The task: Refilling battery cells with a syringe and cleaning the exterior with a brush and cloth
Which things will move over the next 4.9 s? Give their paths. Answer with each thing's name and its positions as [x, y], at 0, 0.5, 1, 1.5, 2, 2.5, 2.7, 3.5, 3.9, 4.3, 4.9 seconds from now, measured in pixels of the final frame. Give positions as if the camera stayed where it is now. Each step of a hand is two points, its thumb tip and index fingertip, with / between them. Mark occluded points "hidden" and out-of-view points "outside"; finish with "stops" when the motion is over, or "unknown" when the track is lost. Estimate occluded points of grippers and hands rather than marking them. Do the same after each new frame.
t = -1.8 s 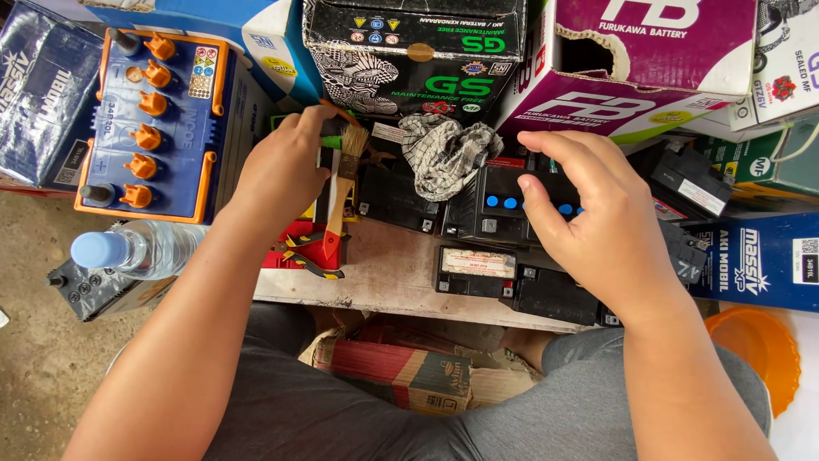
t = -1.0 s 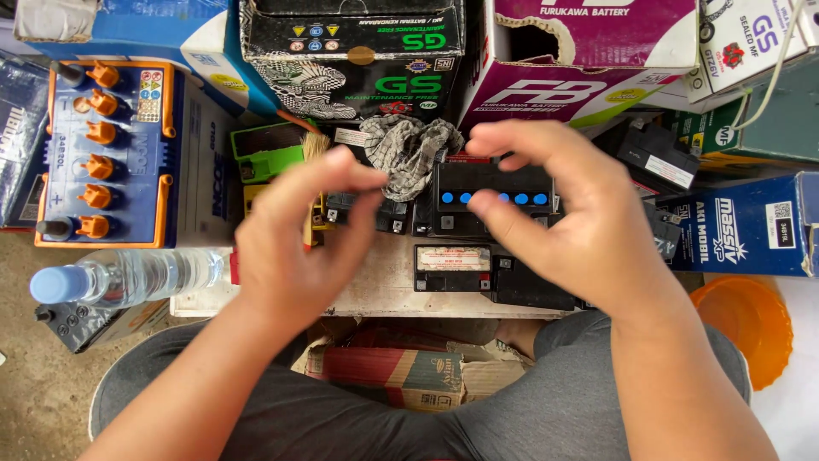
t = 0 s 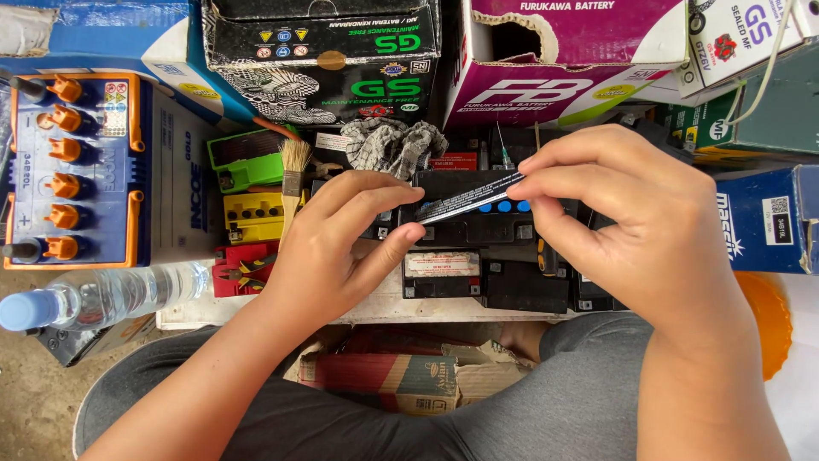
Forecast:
left hand: [414, 229]/[417, 193] [425, 224]/[430, 202] [427, 219]/[435, 200] [417, 208]/[425, 183] [418, 207]/[417, 175] [418, 205]/[411, 166] [424, 201]/[418, 162] [427, 195]/[440, 166] [433, 198]/[442, 167] stops
right hand: [532, 180]/[517, 191] [528, 217]/[515, 204] [522, 219]/[510, 172] [516, 220]/[505, 184] [518, 213]/[507, 176] [520, 206]/[510, 181] [520, 204]/[514, 151] [511, 189]/[490, 158] [521, 188]/[498, 153] [515, 203]/[507, 159] [515, 189]/[496, 158]

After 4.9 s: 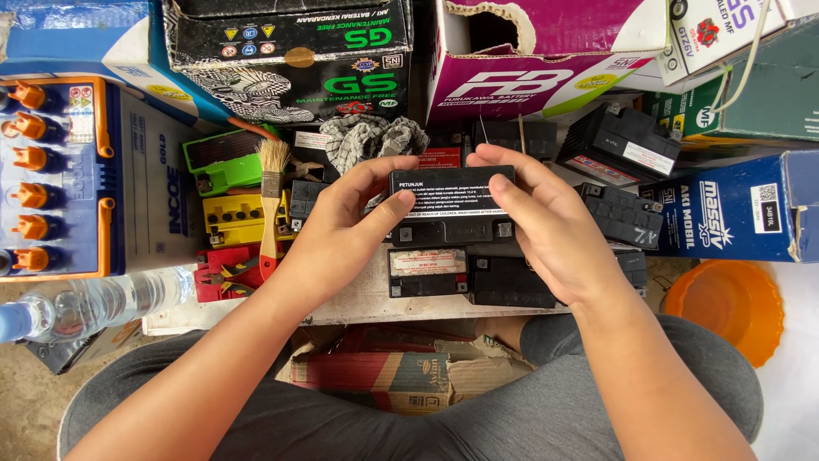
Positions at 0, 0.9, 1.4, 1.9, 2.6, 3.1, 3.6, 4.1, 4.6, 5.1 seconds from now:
wooden paintbrush with red handle tip: [270, 205] [270, 205] [272, 197] [273, 190] [326, 225] [561, 305] [507, 320] [456, 277] [473, 272] [490, 234]
left hand: [407, 197]/[418, 163] [408, 213]/[425, 181] [307, 180]/[326, 165] [284, 197]/[257, 168] [334, 228]/[264, 125] [392, 263]/[376, 157] [411, 248]/[418, 172] [403, 254]/[418, 173] [412, 261]/[419, 174] [409, 259]/[419, 174]
right hand: [493, 182]/[474, 150] [532, 166]/[497, 130] [510, 167]/[520, 118] [533, 144]/[562, 94] [355, 305]/[330, 295] [532, 284]/[525, 269] [461, 314]/[457, 291] [428, 291]/[419, 273] [443, 284]/[437, 269] [450, 232]/[443, 222]

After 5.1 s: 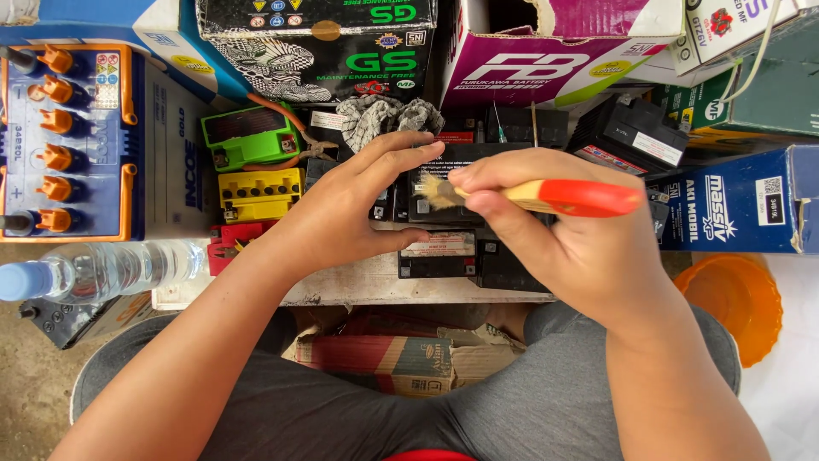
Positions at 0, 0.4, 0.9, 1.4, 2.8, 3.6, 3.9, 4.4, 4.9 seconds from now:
black battery cover strip with white text: [468, 166] [468, 166] [468, 166] [468, 166] [377, 271] [353, 258] [362, 256] stops
small black battery with yellow lettering: [468, 186] [468, 186] [468, 186] [468, 186] [401, 267] [354, 265] stops
wooden paintbrush with red handle tip: [518, 195] [588, 121] [652, 106] [645, 91] [699, 68] [570, 102] [461, 148] [341, 178] [339, 168]
grey checkered cloth: [386, 122] [386, 122] [386, 122] [386, 122] [386, 122] [386, 122] [386, 122] [386, 122] [363, 125]
left hand: [426, 235]/[442, 148] [433, 238]/[440, 148] [428, 217]/[441, 149] [423, 173]/[435, 148] [378, 303]/[393, 222] [342, 300]/[366, 236] [351, 296]/[373, 236] [359, 291]/[358, 246] [400, 272]/[355, 253]
right hand: [479, 193]/[471, 186] [560, 102]/[546, 110] [621, 80]/[602, 89] [626, 69]/[613, 75] [710, 26]/[673, 33] [554, 92]/[549, 81] [443, 157]/[445, 134] [347, 180]/[320, 167] [386, 151]/[365, 127]

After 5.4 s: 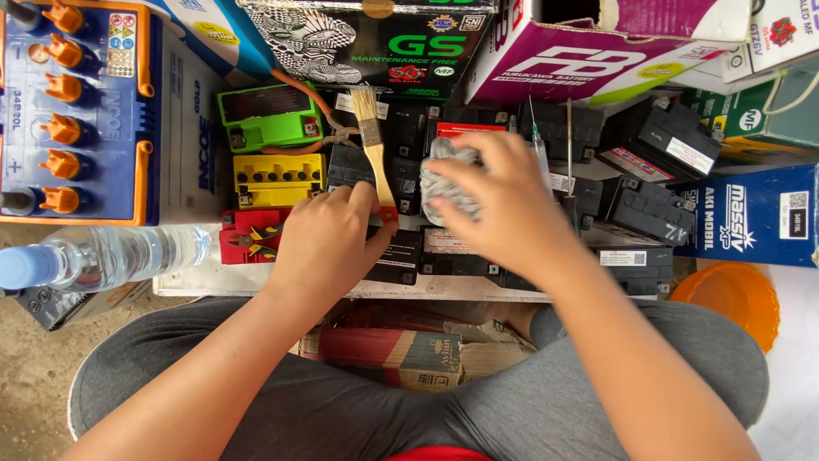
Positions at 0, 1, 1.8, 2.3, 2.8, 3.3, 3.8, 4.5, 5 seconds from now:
grey checkered cloth: [450, 182] [483, 172] [484, 174] [440, 169] [494, 175] [458, 172] [447, 161] [449, 177] [451, 175]
left hand: [390, 221]/[362, 216] [404, 236]/[422, 211] [395, 232]/[419, 209] [406, 233]/[418, 217] [405, 235]/[426, 207] [413, 237]/[428, 205] [417, 233]/[428, 204] [416, 237]/[429, 204] [416, 242]/[428, 205]
right hand: [438, 207]/[429, 161] [469, 200]/[457, 169] [475, 188]/[472, 160] [425, 180]/[445, 136] [486, 183]/[499, 149] [450, 186]/[456, 151] [439, 174]/[441, 136] [448, 186]/[448, 150] [446, 184]/[448, 151]

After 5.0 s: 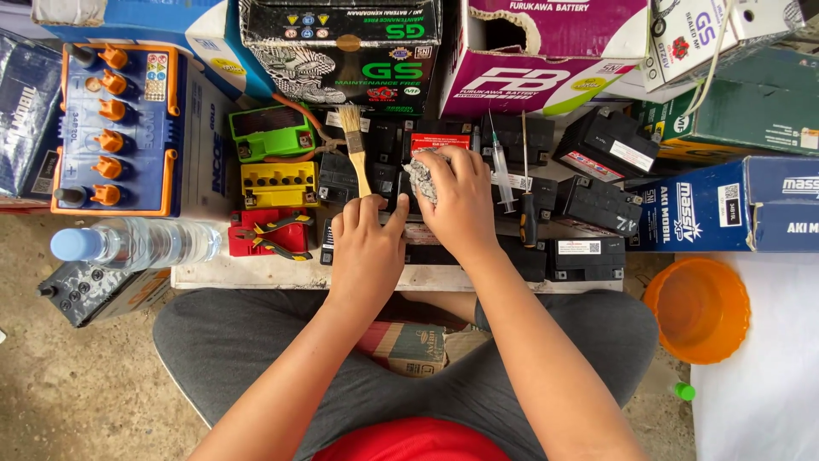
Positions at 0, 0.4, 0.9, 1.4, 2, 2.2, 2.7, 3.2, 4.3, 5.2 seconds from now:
grey checkered cloth: [424, 178] [423, 179] [424, 180] [432, 176] [413, 181] [422, 185] [410, 181] [409, 179] [436, 179] [488, 195]
left hand: [396, 235]/[403, 202] [393, 237]/[403, 202] [389, 235]/[402, 203] [389, 232]/[403, 202] [390, 234]/[402, 206] [390, 233]/[403, 203] [389, 235]/[402, 204] [387, 236]/[402, 206] [388, 239]/[385, 212] [399, 272]/[391, 225]
right hand: [420, 186]/[418, 157] [420, 185]/[420, 156] [420, 188]/[420, 158] [430, 181]/[429, 154] [410, 186]/[408, 158] [423, 189]/[416, 162] [409, 193]/[402, 159] [408, 195]/[402, 159] [435, 191]/[432, 163] [483, 193]/[488, 170]

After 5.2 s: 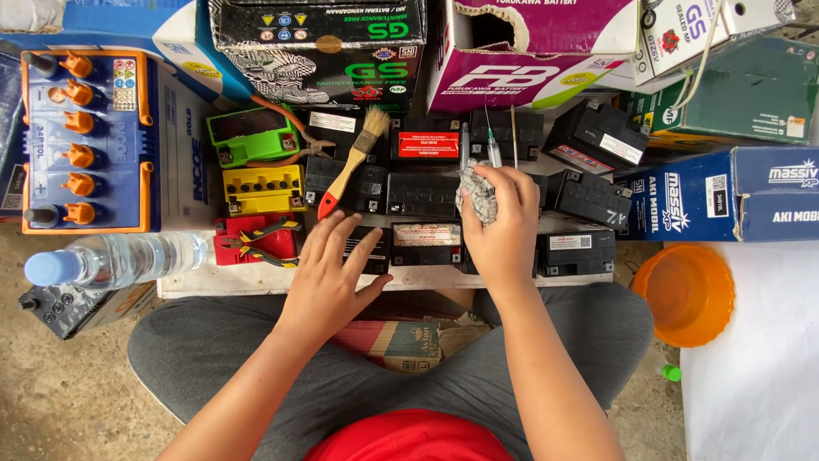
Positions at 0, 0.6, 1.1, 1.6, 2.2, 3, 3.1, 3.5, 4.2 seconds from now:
black battery cover strip with white text: [358, 246] [360, 245] [342, 277] hidden hidden hidden hidden [351, 289] [355, 270]
small black battery with yellow lettering: [356, 252] [358, 251] [354, 280] [354, 303] [381, 313] [341, 283] [349, 281] [366, 287] [358, 275]
grey checkered cloth: [477, 195] [483, 220] [487, 234] [464, 268] [426, 260] [473, 257] [477, 227] [427, 188] [424, 191]
left hand: [390, 274]/[380, 228] [359, 270]/[367, 224] [352, 308]/[345, 259] [294, 266]/[331, 240] [341, 254]/[388, 249] [310, 268]/[313, 216] [348, 291]/[311, 223] [374, 315]/[369, 245] [365, 297]/[372, 240]
right hand: [473, 193]/[478, 170] [473, 218]/[483, 201] [478, 234]/[499, 212] [458, 281]/[482, 241] [415, 269]/[425, 241] [466, 261]/[477, 238] [471, 228]/[484, 207] [417, 199]/[421, 176] [418, 197]/[423, 173]

